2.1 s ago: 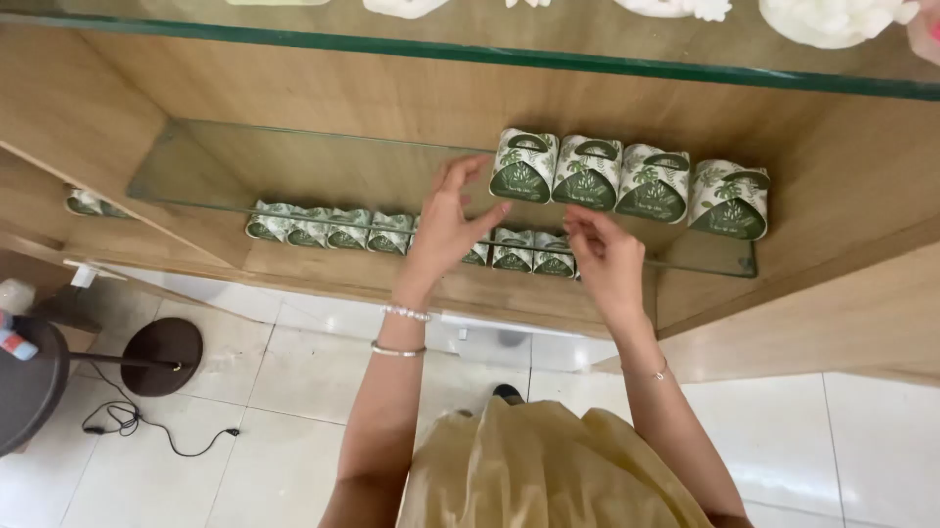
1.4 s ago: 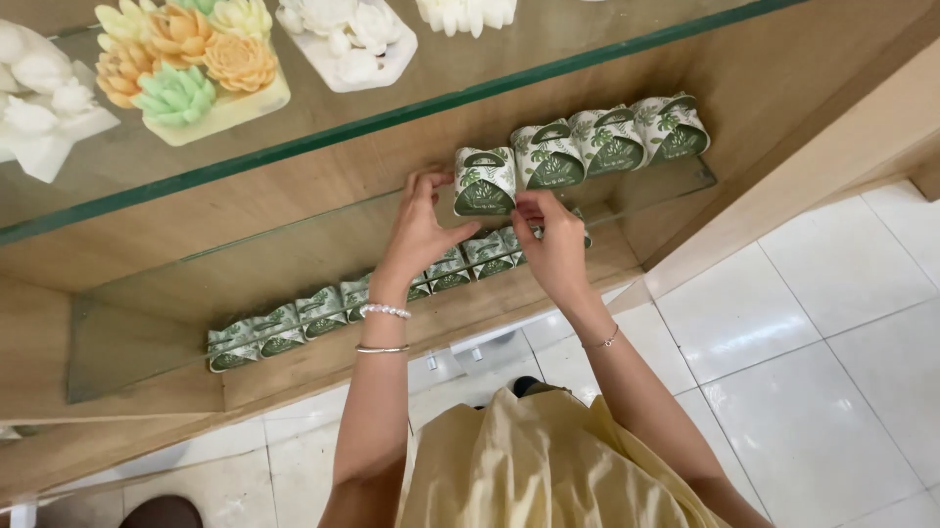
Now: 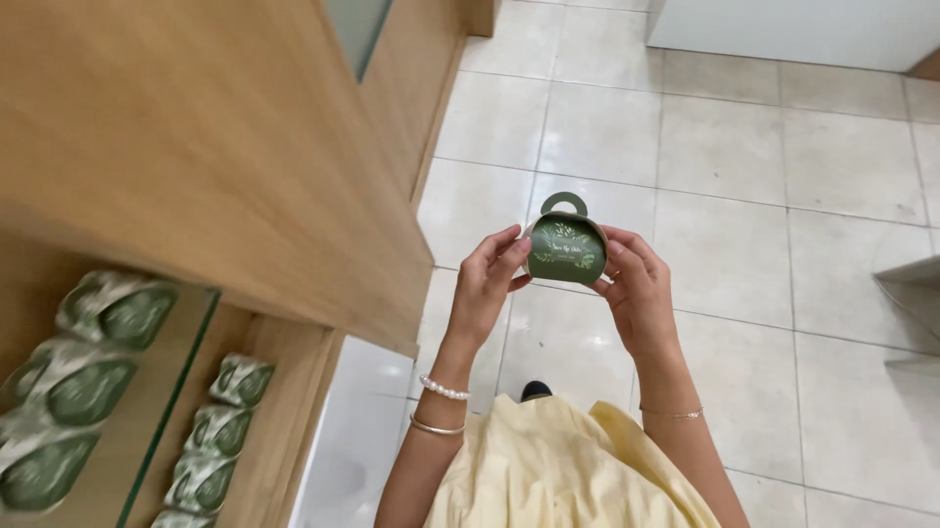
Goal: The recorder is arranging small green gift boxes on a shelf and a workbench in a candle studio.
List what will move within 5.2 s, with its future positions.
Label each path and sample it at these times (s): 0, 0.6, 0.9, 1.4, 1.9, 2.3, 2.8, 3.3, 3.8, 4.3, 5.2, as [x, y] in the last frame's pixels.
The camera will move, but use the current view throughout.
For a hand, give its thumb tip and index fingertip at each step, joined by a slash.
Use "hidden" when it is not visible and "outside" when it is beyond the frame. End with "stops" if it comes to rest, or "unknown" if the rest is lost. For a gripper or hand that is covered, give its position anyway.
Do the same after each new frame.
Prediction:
green leaf-patterned gift box: [566, 246] [606, 35] outside outside outside outside outside outside outside outside outside
left hand: [520, 242]/[525, 232] [573, 33]/[574, 50] outside outside outside outside outside outside outside outside outside
right hand: [616, 244]/[595, 230] [647, 38]/[634, 39] outside outside outside outside outside outside outside outside outside

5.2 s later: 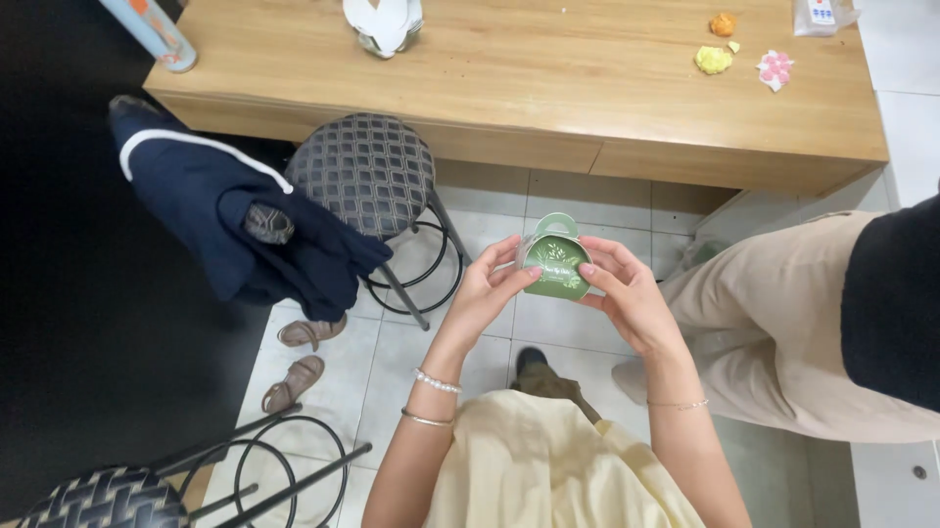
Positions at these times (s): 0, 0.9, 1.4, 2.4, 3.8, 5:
green leaf-patterned gift box: [557, 265] [541, 6] outside [508, 4] hidden hidden
left hand: [535, 273]/[519, 238] [527, 31]/[525, 2] [505, 12]/outside [500, 17]/outside [477, 302]/[455, 320] outside
right hand: [588, 266]/[579, 241] outside [571, 21]/[567, 22] [598, 21]/[593, 26] [447, 211]/[438, 219] outside

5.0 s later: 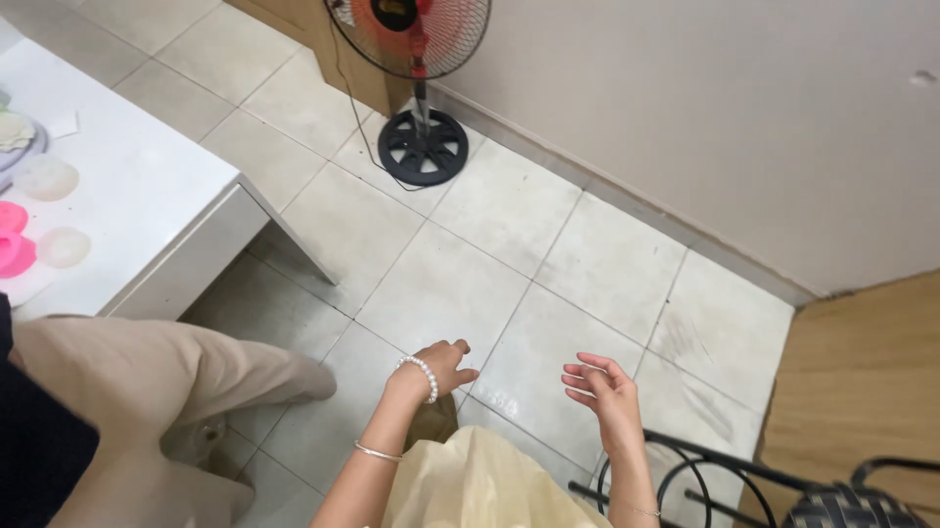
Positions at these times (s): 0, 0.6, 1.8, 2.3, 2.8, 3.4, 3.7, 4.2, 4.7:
left hand: [475, 375]/[463, 352] [391, 172]/[377, 169] outside outside outside outside outside outside outside
right hand: [590, 367]/[579, 357] [456, 115]/[448, 116] outside outside outside outside outside outside outside

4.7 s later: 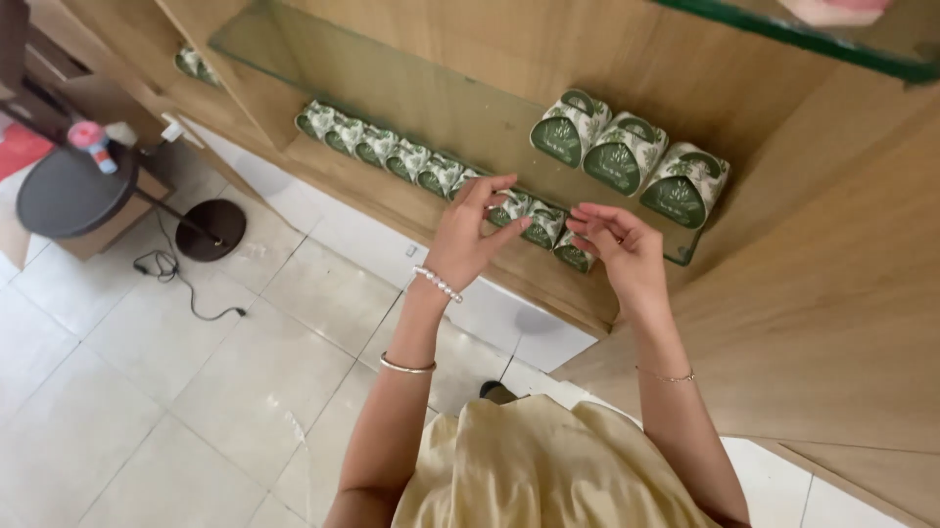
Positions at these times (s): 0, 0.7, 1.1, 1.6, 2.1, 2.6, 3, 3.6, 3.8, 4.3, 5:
green leaf-patterned gift box: [568, 128] [576, 130] [566, 151] [543, 184] [662, 425] outside outside outside outside hidden hidden
left hand: [526, 222]/[511, 180] [553, 141]/[570, 81] [540, 157]/[563, 99] [534, 140]/[545, 142] [629, 394]/[675, 377] outside outside outside outside unknown
right hand: [594, 220]/[583, 208] [592, 177]/[593, 164] [570, 175]/[582, 166] [511, 199]/[562, 176] [640, 454]/[699, 449] outside outside outside outside unknown

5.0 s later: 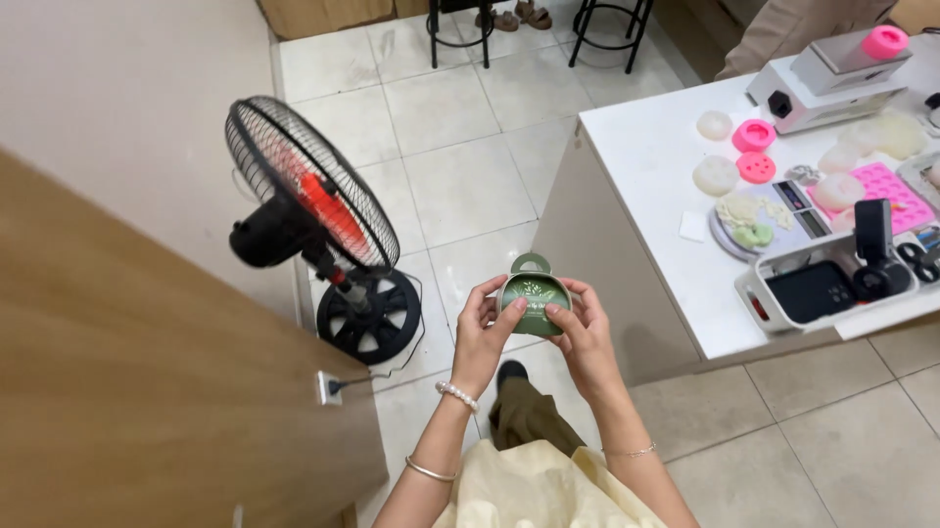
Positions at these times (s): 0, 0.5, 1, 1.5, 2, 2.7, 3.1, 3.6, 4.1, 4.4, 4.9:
green leaf-patterned gift box: [533, 302] [516, 73] outside outside outside outside outside outside outside outside outside
left hand: [521, 305]/[508, 279] [509, 63]/[498, 57] outside outside outside outside outside outside outside outside outside
right hand: [553, 307]/[556, 283] [525, 67]/[530, 56] outside outside outside outside outside outside outside outside outside

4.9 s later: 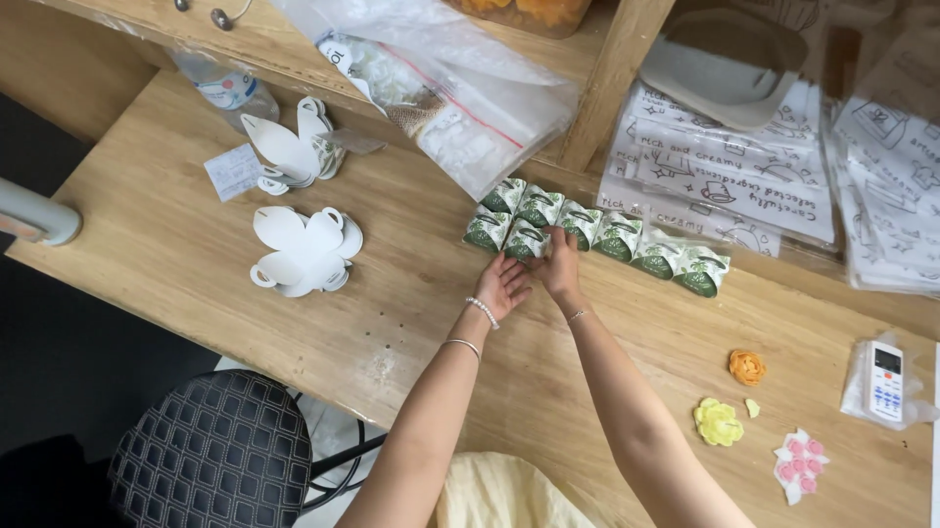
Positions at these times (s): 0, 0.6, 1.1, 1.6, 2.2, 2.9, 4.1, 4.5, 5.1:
left hand: [501, 251]/[518, 256] [472, 366]/[472, 355] [363, 498]/[362, 487] outside outside outside unknown
right hand: [528, 257]/[546, 227] [511, 273]/[508, 263] [492, 325]/[485, 316] outside outside outside unknown

